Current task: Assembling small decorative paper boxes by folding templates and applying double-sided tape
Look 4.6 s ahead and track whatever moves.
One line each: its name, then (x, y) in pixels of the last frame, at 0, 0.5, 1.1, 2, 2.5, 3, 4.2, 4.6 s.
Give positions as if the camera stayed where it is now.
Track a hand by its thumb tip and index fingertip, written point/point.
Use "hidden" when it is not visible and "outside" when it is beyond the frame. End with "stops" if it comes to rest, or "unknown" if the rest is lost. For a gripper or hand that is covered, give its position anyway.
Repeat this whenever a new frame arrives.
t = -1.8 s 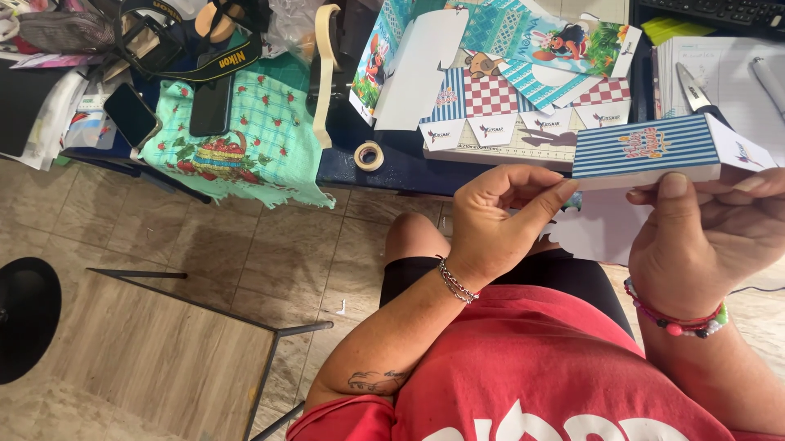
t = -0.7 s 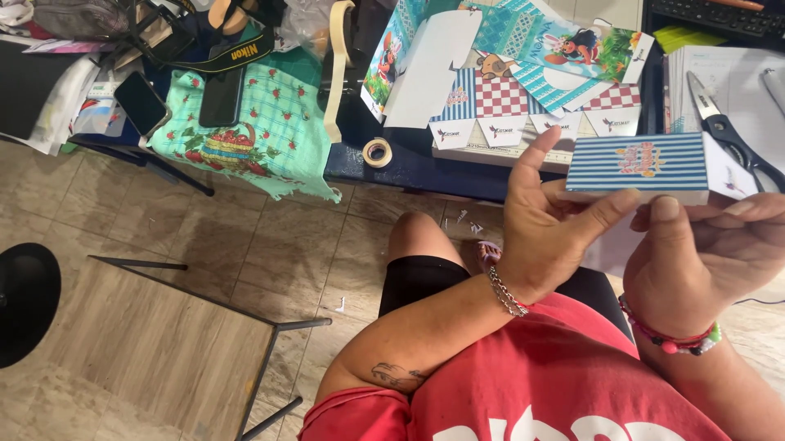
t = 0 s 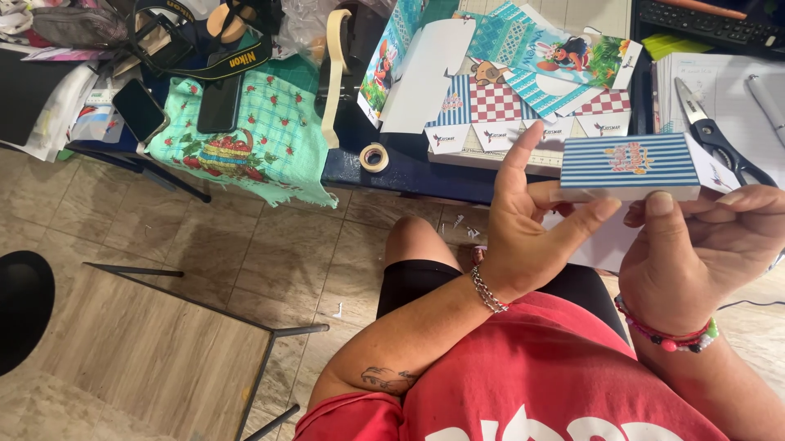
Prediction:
blue-striped paper box template: (630, 168) (631, 165) (626, 166) (581, 175) (567, 167) (562, 169) (551, 160) (547, 151)
black-handled scissors: (709, 134) (709, 134) (709, 134) (709, 134) (709, 134) (709, 134) (632, 254) (598, 250)
left hand: (585, 193)/(540, 125) (583, 193)/(549, 126) (587, 205)/(528, 129) (573, 201)/(526, 150) (553, 191)/(512, 148) (549, 196)/(517, 167) (533, 162)/(512, 166) (537, 159)/(515, 164)
right hand: (664, 194)/(725, 208) (668, 193)/(728, 205) (666, 193)/(731, 204) (628, 198)/(688, 185) (612, 200)/(630, 201) (612, 192)/(616, 189) (640, 309)/(628, 253) (593, 309)/(572, 258)

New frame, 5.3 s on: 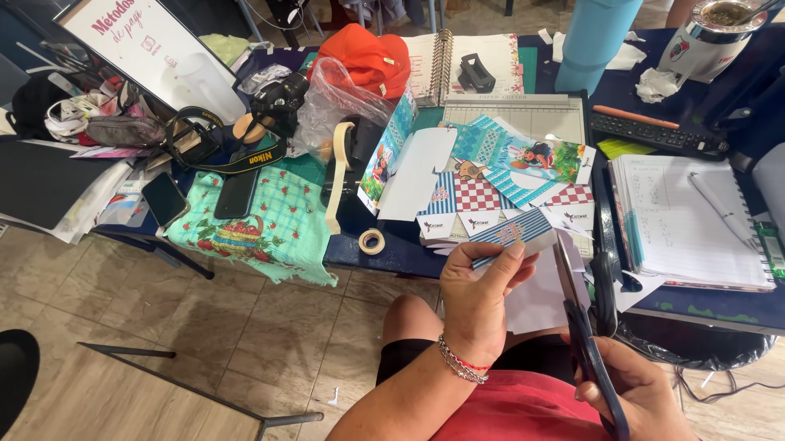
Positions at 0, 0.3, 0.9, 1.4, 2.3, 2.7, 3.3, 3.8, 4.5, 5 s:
blue-striped paper box template: (525, 243) (527, 242) (528, 241) (524, 241) (535, 284) (522, 350) (514, 346) (513, 340) (500, 355) (503, 380)
black-handled scissors: (581, 331) (582, 329) (582, 328) (581, 328) (691, 342) (593, 292) (598, 304) (609, 391) (602, 398) (600, 397)
left hand: (518, 249)/(501, 251) (520, 250)/(503, 253) (522, 253)/(505, 256) (521, 257)/(503, 260) (534, 301)/(500, 224) (525, 375)/(524, 222) (503, 344)/(508, 323) (506, 336)/(505, 345) (515, 349)/(512, 356) (518, 350)/(518, 356)
right hand: (580, 387)/(573, 339) (581, 386)/(573, 342) (582, 390)/(575, 347) (582, 386)/(569, 343) (634, 360)/(658, 303) (547, 337)/(553, 269) (577, 354)/(586, 290) outside/(586, 371) outside/(586, 388) outside/(590, 379)

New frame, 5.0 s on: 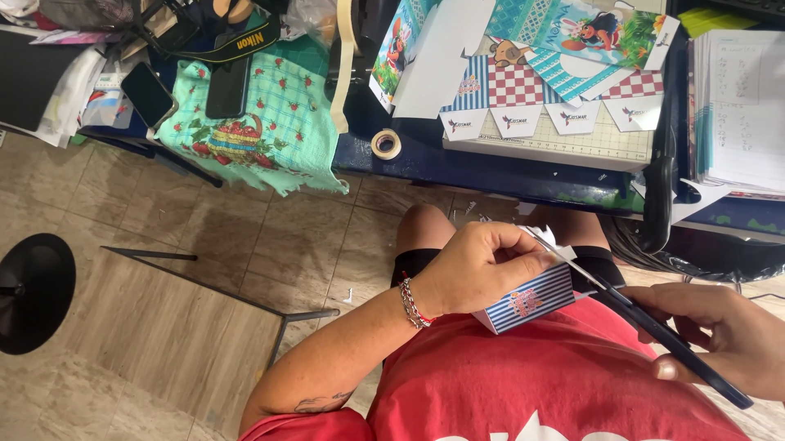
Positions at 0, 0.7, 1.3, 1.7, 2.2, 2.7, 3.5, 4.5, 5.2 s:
blue-striped paper box template: (530, 292) (535, 290) (536, 281) (535, 275) (537, 288) (544, 294) (526, 265) stops
black-handled scissors: (628, 309) (633, 313) (729, 293) (743, 226) (766, 119) stops
left hand: (552, 262)/(550, 268) (553, 261)/(555, 262) (544, 255)/(550, 257) (539, 267)/(543, 264) (548, 277)/(554, 280) (540, 306)/(557, 301) (568, 316)/(585, 301) (566, 323)/(582, 309) (564, 324)/(583, 308)
right hand: (654, 366)/(617, 289) (644, 365)/(616, 295) (699, 312)/(697, 251) unknown

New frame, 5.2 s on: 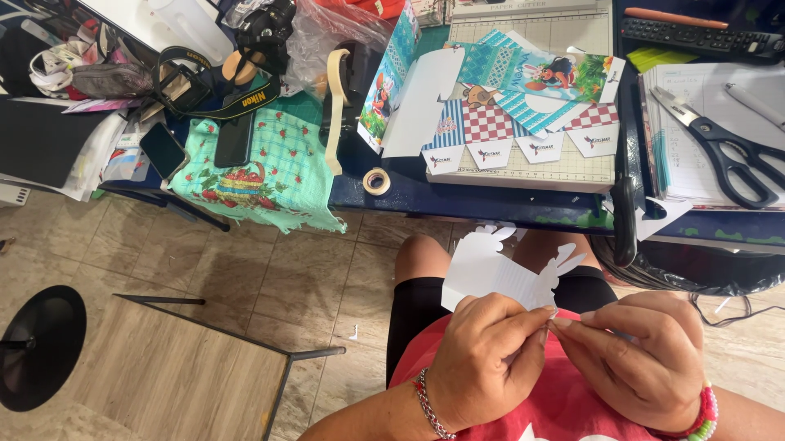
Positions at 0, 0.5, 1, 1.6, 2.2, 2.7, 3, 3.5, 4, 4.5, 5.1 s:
blue-striped paper box template: (500, 278) (503, 279) (503, 278) (504, 278) (508, 277) (508, 278) (510, 277) (511, 277) (511, 277) (513, 275) (519, 275)

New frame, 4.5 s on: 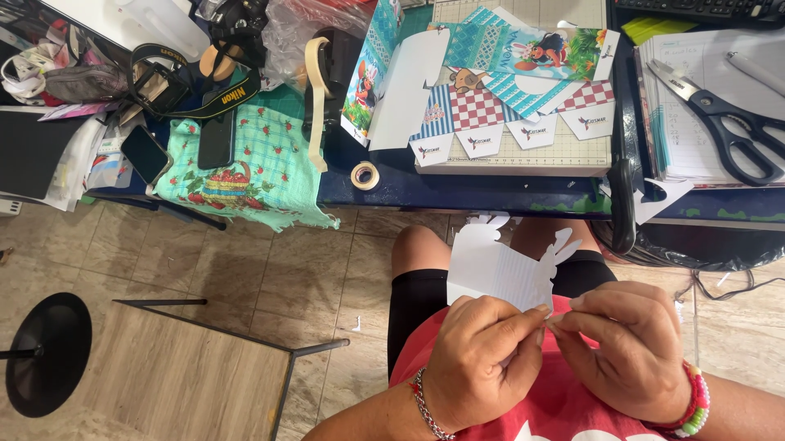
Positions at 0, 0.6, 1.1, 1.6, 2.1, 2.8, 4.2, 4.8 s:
blue-striped paper box template: (504, 272) (510, 272) (508, 273) (508, 273) (508, 272) (510, 270) (516, 290) (515, 307)
left hand: (538, 327)/(548, 307) (540, 326)/(547, 309) (538, 325)/(546, 307) (540, 326)/(548, 308) (539, 325)/(547, 308) (538, 324)/(546, 306) (524, 319)/(502, 265) (516, 337)/(490, 278)
right hand: (559, 319)/(565, 316) (566, 317)/(566, 312) (564, 317)/(564, 313) (564, 317)/(567, 313) (565, 313)/(564, 313) (564, 314)/(563, 314) (548, 298)/(545, 303) (564, 303)/(554, 311)

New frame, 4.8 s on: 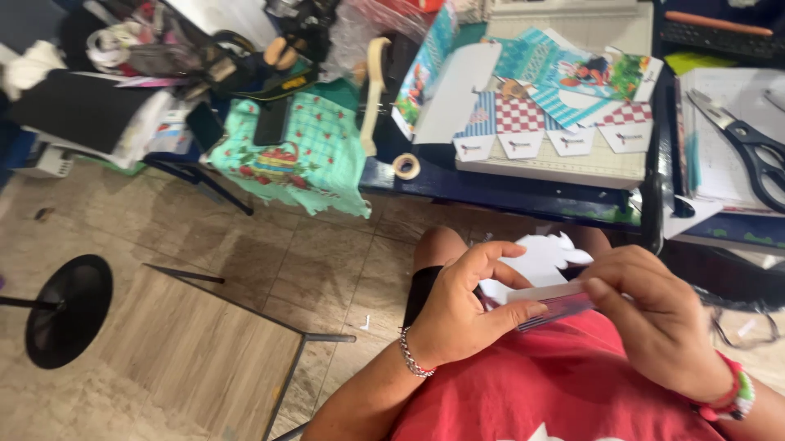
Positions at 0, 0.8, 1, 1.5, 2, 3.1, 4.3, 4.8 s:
blue-striped paper box template: (542, 285) (532, 327) (523, 317) (499, 277) (523, 291) (537, 296) stops
left hand: (541, 310)/(522, 255) (522, 318)/(518, 285) (524, 310)/(506, 291) (518, 264)/(504, 161) (544, 280)/(552, 182) (572, 293)/(581, 197) (569, 297)/(582, 200) (571, 302)/(579, 202)
right hand: (588, 288)/(578, 295) (570, 311)/(561, 300) (559, 298)/(551, 292) (537, 266)/(534, 262) (580, 256)/(566, 260) (574, 276)/(585, 296) (577, 280)/(586, 292) (580, 280)/(588, 297)

